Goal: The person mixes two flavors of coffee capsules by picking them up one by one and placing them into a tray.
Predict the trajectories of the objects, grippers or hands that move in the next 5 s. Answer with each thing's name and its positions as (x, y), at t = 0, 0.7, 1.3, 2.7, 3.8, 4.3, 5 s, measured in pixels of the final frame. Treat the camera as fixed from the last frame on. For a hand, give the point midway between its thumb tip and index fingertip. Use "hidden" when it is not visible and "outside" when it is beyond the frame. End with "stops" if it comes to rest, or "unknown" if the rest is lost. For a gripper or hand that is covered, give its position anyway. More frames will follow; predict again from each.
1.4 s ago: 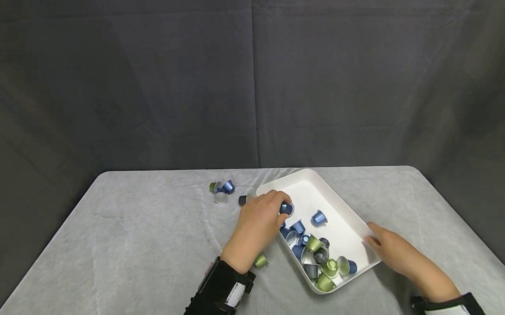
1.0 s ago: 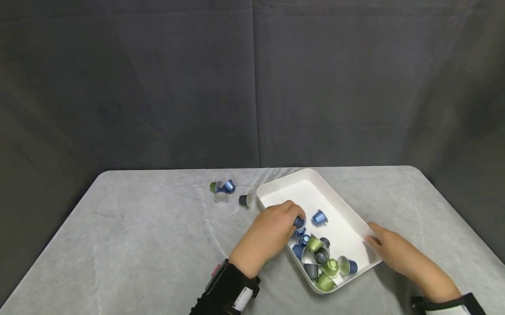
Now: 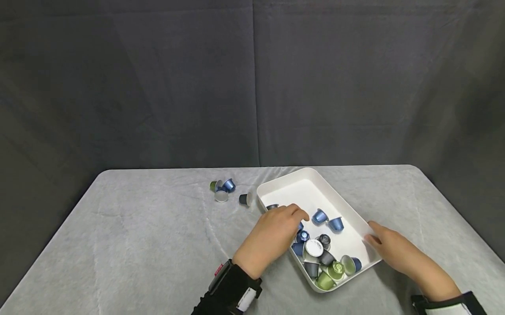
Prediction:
dark gray coffee capsule: (245, 199) (245, 199) hidden hidden (245, 201) (272, 209) (309, 231)
left hand: (299, 218) (287, 211) (263, 200) (245, 206) (246, 202) (271, 207) (305, 224)

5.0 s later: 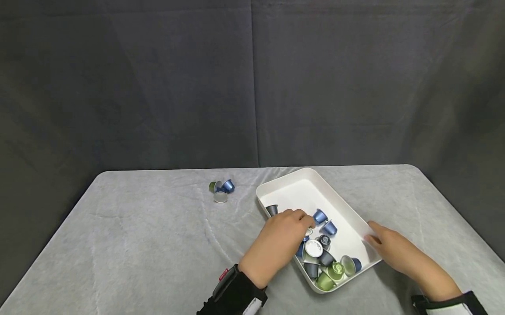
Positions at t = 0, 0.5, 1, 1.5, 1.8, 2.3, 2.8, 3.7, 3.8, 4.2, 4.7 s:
dark gray coffee capsule: (309, 231) (318, 237) (329, 243) (340, 250) stops
left hand: (305, 224) (323, 242) (330, 245) (328, 243) (328, 243) (324, 242) (305, 231) (271, 245) (269, 248) (267, 256) (260, 250)

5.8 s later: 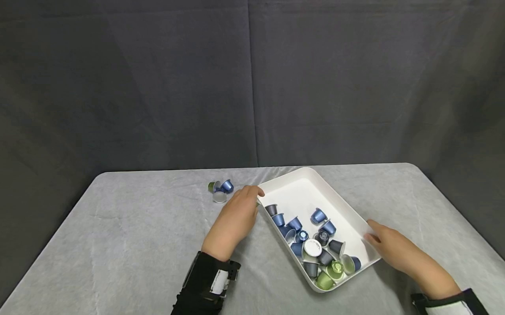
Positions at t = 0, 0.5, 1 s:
green coffee capsule: hidden (268, 198) (285, 198)
left hand: (260, 199) (268, 194) (285, 195)

